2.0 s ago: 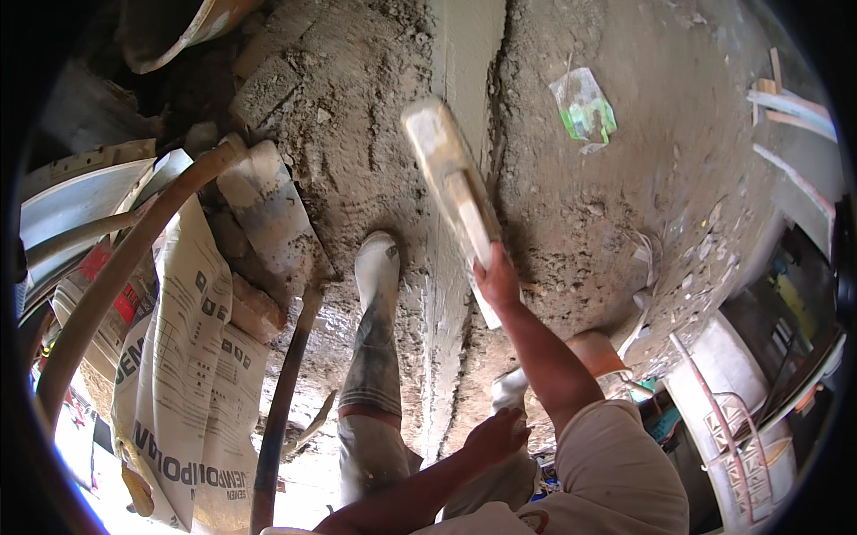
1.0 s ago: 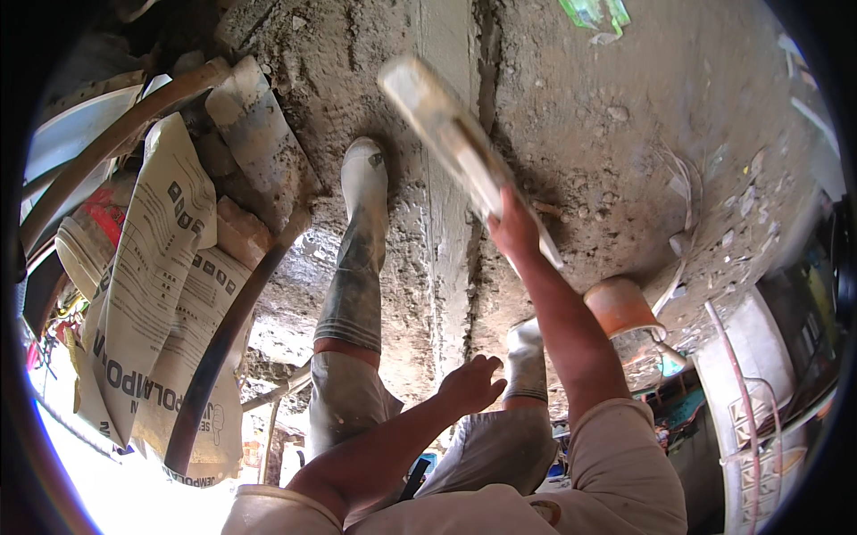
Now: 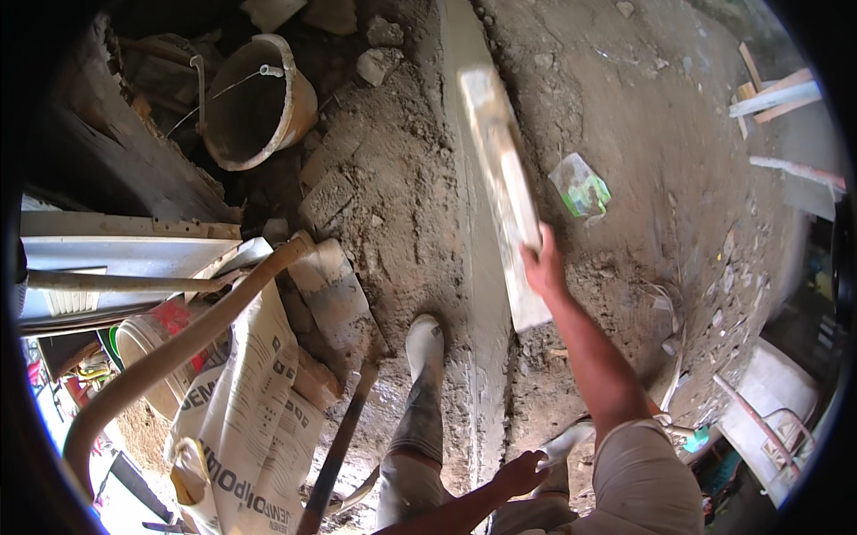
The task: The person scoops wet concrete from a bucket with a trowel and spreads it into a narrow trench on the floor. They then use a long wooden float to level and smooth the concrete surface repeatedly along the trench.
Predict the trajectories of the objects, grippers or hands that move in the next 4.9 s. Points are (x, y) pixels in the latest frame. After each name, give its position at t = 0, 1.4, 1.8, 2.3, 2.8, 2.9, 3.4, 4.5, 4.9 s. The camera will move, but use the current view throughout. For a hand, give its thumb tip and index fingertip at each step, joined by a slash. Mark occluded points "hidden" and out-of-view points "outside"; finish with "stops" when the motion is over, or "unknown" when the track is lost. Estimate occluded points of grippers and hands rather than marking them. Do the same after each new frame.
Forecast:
long wooden float: (506, 194) (495, 85) (495, 197) (489, 258) (490, 237) (500, 280) (499, 330) (501, 377) (527, 355)
left hand: (549, 471)/(543, 458) (567, 469)/(562, 456) (566, 472)/(559, 457) (556, 496)/(555, 479) (552, 494)/(547, 478) (551, 495)/(546, 480) (539, 506)/(537, 488) (542, 490)/(539, 472) (531, 497)/(527, 484)
right hand: (520, 246)/(539, 223) (494, 98)/(512, 85) (503, 243)/(525, 222) (506, 324)/(526, 303) (509, 285)/(526, 262) (512, 336)/(528, 314) (517, 393)/(530, 373) (518, 430)/(529, 414) (531, 387)/(542, 377)

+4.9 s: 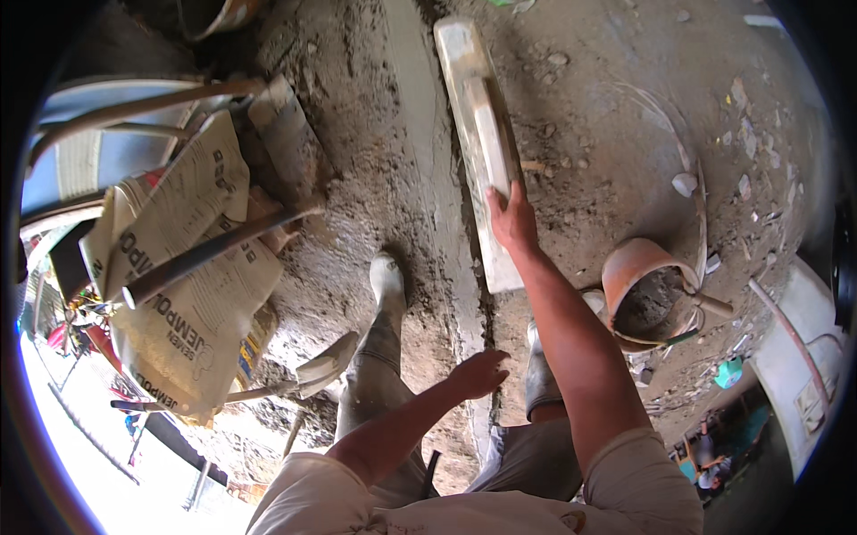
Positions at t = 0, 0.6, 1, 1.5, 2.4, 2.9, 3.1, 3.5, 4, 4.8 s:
long wooden float: (482, 147) (465, 182) (489, 286) (458, 155) (465, 173) (474, 300) (467, 317) (506, 252) (538, 304) (555, 318)
left hand: (510, 377)/(508, 359) (494, 401)/(497, 382) (496, 453)/(507, 439) (505, 446)/(519, 426) (509, 450)/(521, 431) (508, 457)/(517, 441) (496, 452)/(495, 444) (488, 378)/(484, 349) (511, 368)/(501, 345) (536, 392)/(524, 370)
right hand: (493, 189)/(512, 185) (459, 222)/(482, 212) (481, 331)/(498, 319) (457, 191)/(475, 180) (467, 207)/(485, 195) (480, 342)/(490, 332) (477, 368)/(484, 359) (487, 339)/(499, 328) (678, 355)/(683, 349) (670, 377)/(679, 366)

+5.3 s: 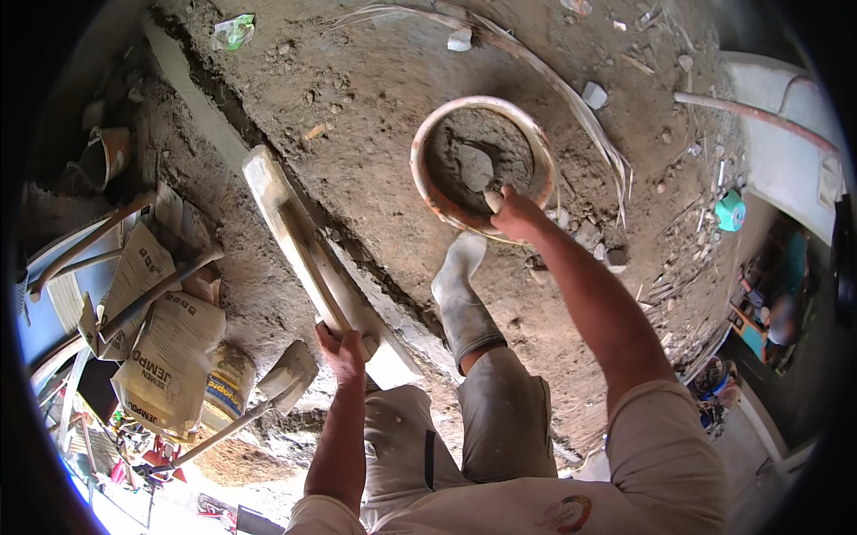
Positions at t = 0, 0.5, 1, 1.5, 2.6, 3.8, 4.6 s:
long wooden float: (319, 267) (323, 270) (328, 278) (332, 276) (298, 321) (349, 350) (356, 349)
metal trowel with wooden handle: (481, 177) (471, 178) (485, 192) (497, 183) (454, 238) (344, 306) (357, 276)
left hand: (352, 333)/(339, 323) (349, 337)/(337, 325) (353, 340)/(341, 329) (354, 338)/(343, 326) (336, 362)/(326, 355) (382, 382)/(371, 376) (388, 380)/(377, 374)
right hand: (495, 210)/(507, 191) (481, 219)/(491, 213) (494, 239)/(506, 224) (503, 234)/(517, 221) (473, 298)/(472, 284) (378, 344)/(381, 323) (390, 307)/(390, 294)

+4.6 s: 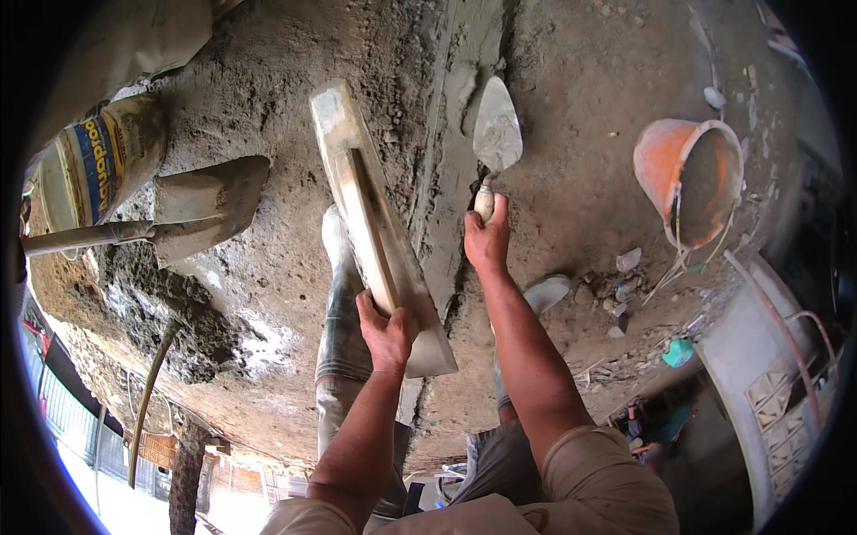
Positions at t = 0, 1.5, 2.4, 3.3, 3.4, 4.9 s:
long wooden float: (375, 234) (373, 235) (388, 234) (396, 241) (396, 242) (366, 229)
metal trowel with wooden handle: (494, 140) (482, 158) (628, 199) (679, 200) (682, 208) (547, 10)
right hand: (477, 213)/(492, 197) (524, 185)/(533, 173) (617, 275)/(635, 257) (670, 231)/(674, 229) (675, 237)/(670, 239) (514, 101)/(525, 88)

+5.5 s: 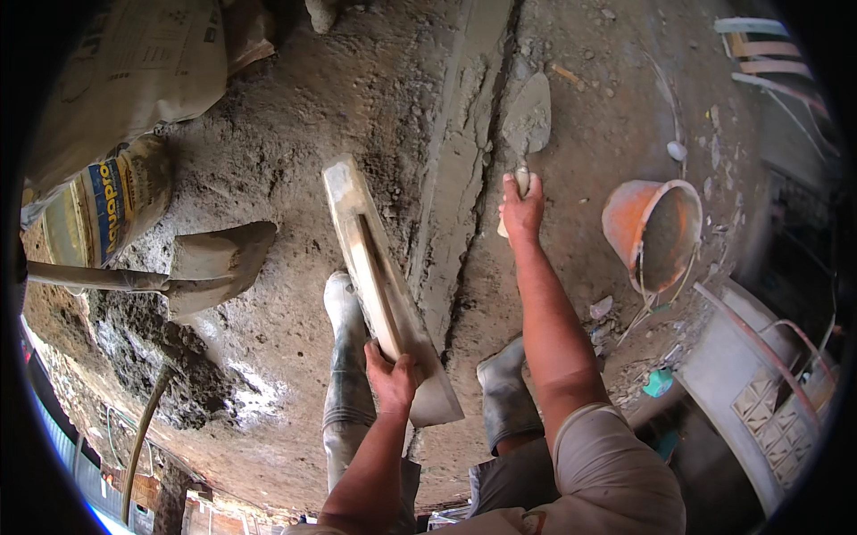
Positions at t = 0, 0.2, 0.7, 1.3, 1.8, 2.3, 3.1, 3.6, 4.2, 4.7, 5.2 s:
long wooden float: (383, 292) (384, 289) (384, 291) (385, 296) (393, 293) (390, 296) (405, 282) (459, 207) (488, 134) (454, 243) (485, 141)
metal trowel with wooden handle: (526, 131) (520, 106) (481, 152) (496, 125) (507, 117) (544, 134) (649, 277) stops
left hand: (404, 359)/(389, 343) (405, 363)/(389, 343) (407, 362)/(389, 343) (407, 365)/(391, 349) (412, 362)/(396, 344) (409, 362)/(392, 343) (424, 365)/(403, 339) (445, 374)/(428, 337) (449, 384)/(446, 350) stops
right hand: (509, 174)/(515, 176) (519, 151)/(522, 158) (502, 192)/(512, 182) (517, 165)/(519, 166) (517, 140)/(507, 153) (537, 192)/(540, 196) (505, 314)/(516, 303) (451, 236)/(472, 230) (480, 132)/(503, 132) (446, 279)/(465, 271) (480, 142)/(506, 132)

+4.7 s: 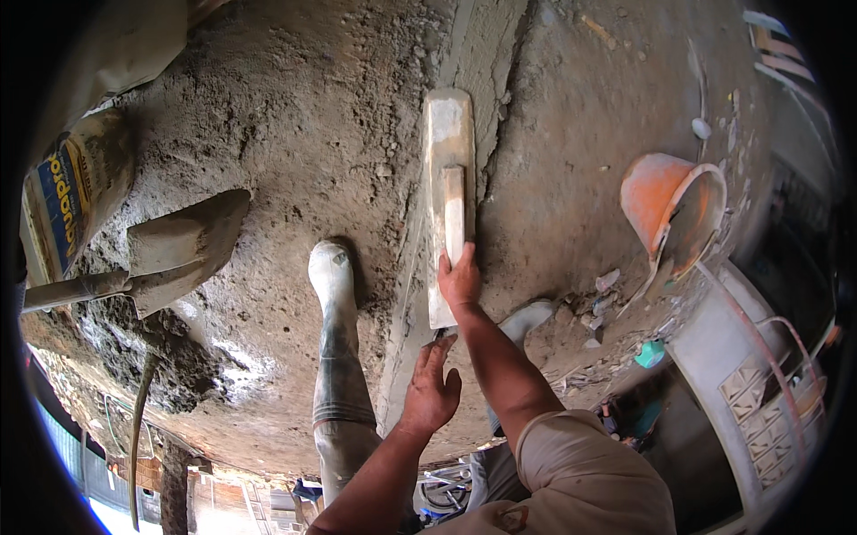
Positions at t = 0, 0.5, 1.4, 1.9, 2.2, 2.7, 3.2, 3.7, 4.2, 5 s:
long wooden float: (451, 207) (494, 93) (520, 64) (455, 171) (513, 73) (450, 167) (462, 180) (450, 163) (443, 146) (461, 56)
right hand: (442, 248)/(464, 240) (488, 94)/(518, 84) (512, 59)/(537, 54) (467, 214)/(486, 197) (508, 75)/(535, 64) (461, 212)/(486, 189) (449, 228)/(476, 214) (429, 212)/(456, 198) (553, 375)/(547, 351) (570, 384)/(554, 358)

